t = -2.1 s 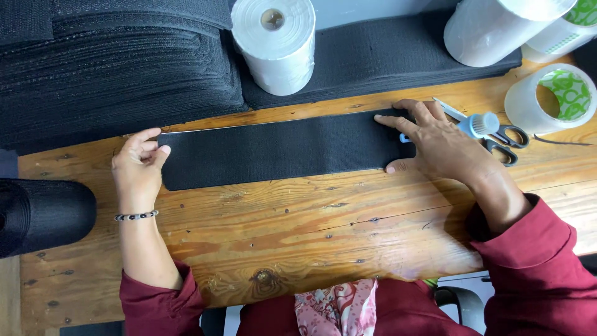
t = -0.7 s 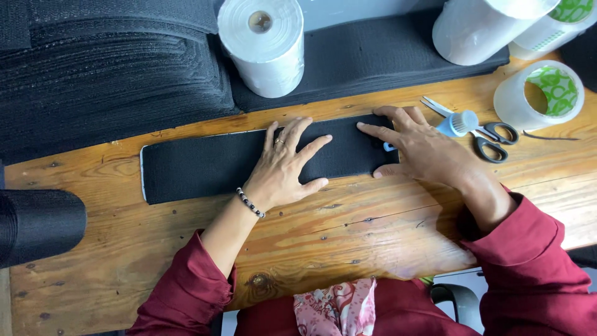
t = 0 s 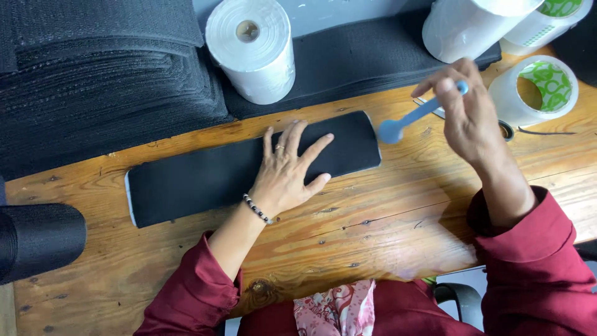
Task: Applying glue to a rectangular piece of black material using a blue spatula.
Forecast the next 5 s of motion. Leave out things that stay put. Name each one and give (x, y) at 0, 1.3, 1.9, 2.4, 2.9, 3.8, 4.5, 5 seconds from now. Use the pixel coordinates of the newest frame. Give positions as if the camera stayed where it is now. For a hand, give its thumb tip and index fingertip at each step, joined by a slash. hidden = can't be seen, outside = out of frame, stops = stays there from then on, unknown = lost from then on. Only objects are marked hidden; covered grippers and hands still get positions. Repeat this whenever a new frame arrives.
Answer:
light blue spatula brush: (422, 111) (402, 138) (395, 104) (390, 104) (365, 119) (367, 144) (378, 109) (358, 146)
left hand: (327, 176)/(330, 135) (322, 174)/(325, 134) (327, 179)/(331, 139) (330, 179)/(334, 137) (337, 178)/(330, 123) (338, 180)/(325, 118) stops
right hand: (448, 79)/(416, 95) (413, 103)/(404, 123) (421, 76)/(404, 85) (416, 79)/(399, 87) (384, 96)/(369, 105) (380, 112)/(369, 128) (402, 85)/(385, 95) (373, 119)/(362, 131)

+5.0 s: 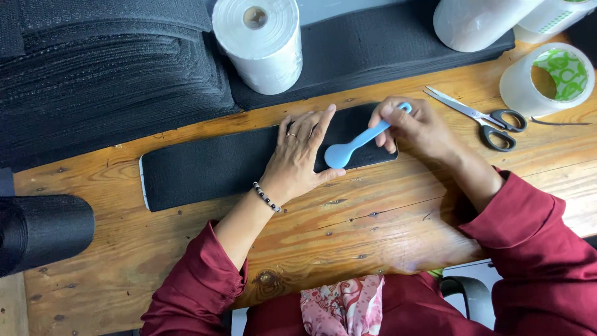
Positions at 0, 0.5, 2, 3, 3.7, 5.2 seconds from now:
black rectangular fabric strip with white edge: (269, 159) (273, 159) (283, 157) (283, 157) (283, 157) (298, 158)
light blue spatula brush: (367, 137) (368, 117) (371, 129) (377, 110) (355, 120) (360, 129)
left hand: (346, 173)/(332, 107) (350, 175)/(337, 109) (303, 183)/(291, 135) (303, 183)/(285, 134) (305, 181)/(290, 135) (297, 187)/(299, 144)
right hand: (382, 109)/(370, 121) (387, 87)/(374, 99) (395, 98)/(384, 118) (396, 93)/(390, 99) (369, 110)/(360, 111) (372, 117)/(365, 120)

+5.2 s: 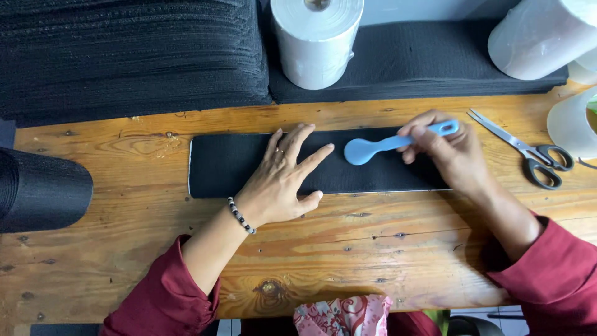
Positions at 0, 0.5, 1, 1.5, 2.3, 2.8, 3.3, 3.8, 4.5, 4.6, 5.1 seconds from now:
black rectangular fabric strip with white edge: (326, 162) (337, 164) (352, 161) (357, 160) (359, 160) (334, 157) (291, 160) (269, 157) (265, 159) (263, 160) (257, 162)
light blue spatula brush: (399, 142) (412, 130) (428, 123) (435, 110) (391, 159) (410, 139) (387, 130) (428, 117) (424, 138) (430, 119) (429, 115)
left hand: (319, 193)/(331, 147) (320, 195)/(335, 150) (318, 193)/(337, 151) (319, 194)/(328, 145) (313, 195)/(321, 139) (293, 190)/(300, 135) (316, 194)/(311, 128) (312, 186)/(308, 132) (322, 190)/(320, 139) (320, 187)/(327, 142) (343, 190)/(347, 151)
right hand: (416, 130)/(405, 133) (432, 117)/(426, 121) (445, 105)/(439, 112) (455, 97)/(444, 98) (403, 143)/(391, 148) (424, 123)/(411, 132) (408, 121)/(392, 121) (455, 105)/(447, 112) (440, 116)/(427, 128) (453, 103)/(444, 111) (453, 99)/(440, 108)

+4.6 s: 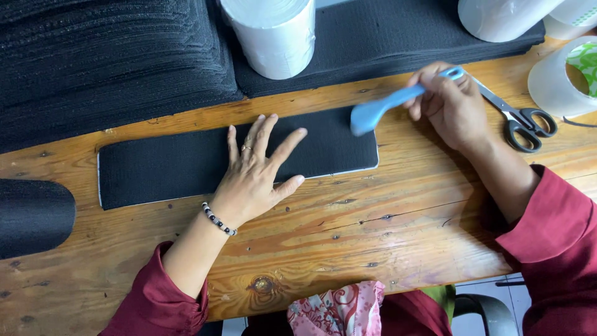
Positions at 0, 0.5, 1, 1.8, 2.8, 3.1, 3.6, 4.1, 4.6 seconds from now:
light blue spatula brush: (404, 95) (403, 92) (402, 87) (402, 92) (405, 86) (401, 122) (397, 111) (394, 107) (401, 104)
left hand: (302, 179)/(302, 132) (325, 178)/(323, 139) (317, 180)/(322, 141) stops
right hand: (425, 76)/(417, 86) (425, 72)/(414, 83) (426, 71)/(410, 78) (424, 76)/(409, 82) (427, 76)/(409, 81) (418, 100)/(402, 108) (414, 113)/(406, 101) (402, 93)/(409, 102) (411, 80)/(421, 95)

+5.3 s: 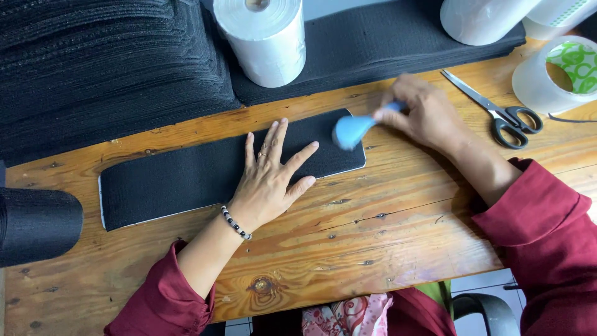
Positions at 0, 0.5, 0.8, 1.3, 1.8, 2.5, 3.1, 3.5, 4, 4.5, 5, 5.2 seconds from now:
light blue spatula brush: (373, 119) (375, 121) (368, 114) (353, 115) (356, 119) (378, 106) (374, 137) (383, 99) (379, 94) (383, 89) (386, 98) (379, 138)
right hand: (374, 119)/(386, 107) (376, 113)/(384, 109) (372, 117)/(378, 105) (357, 115)/(362, 107) (361, 119)/(367, 111) (382, 97)/(390, 94) (374, 130)/(380, 124) (388, 89)/(398, 89) (382, 85)/(391, 82) (388, 82)/(392, 77) (392, 82)/(400, 89) (378, 122)/(382, 121)

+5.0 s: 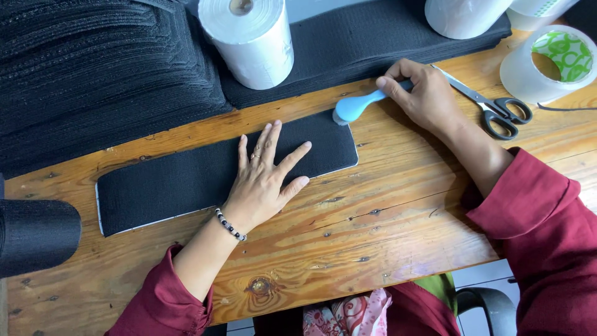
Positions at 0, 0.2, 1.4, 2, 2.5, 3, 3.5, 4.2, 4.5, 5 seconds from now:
light blue spatula brush: (375, 96) (370, 136) (362, 141) (359, 98) (364, 97) (372, 98) (368, 98) (364, 95) (357, 99) (358, 121)
right hand: (380, 80)/(388, 86) (368, 120)/(373, 119) (357, 126)/(364, 125) (364, 95)/(370, 86) (371, 91)/(374, 84) (375, 86)/(382, 83) (373, 85)/(379, 84) (380, 93)/(378, 86) (371, 82)/(358, 91) (363, 89)/(359, 113)

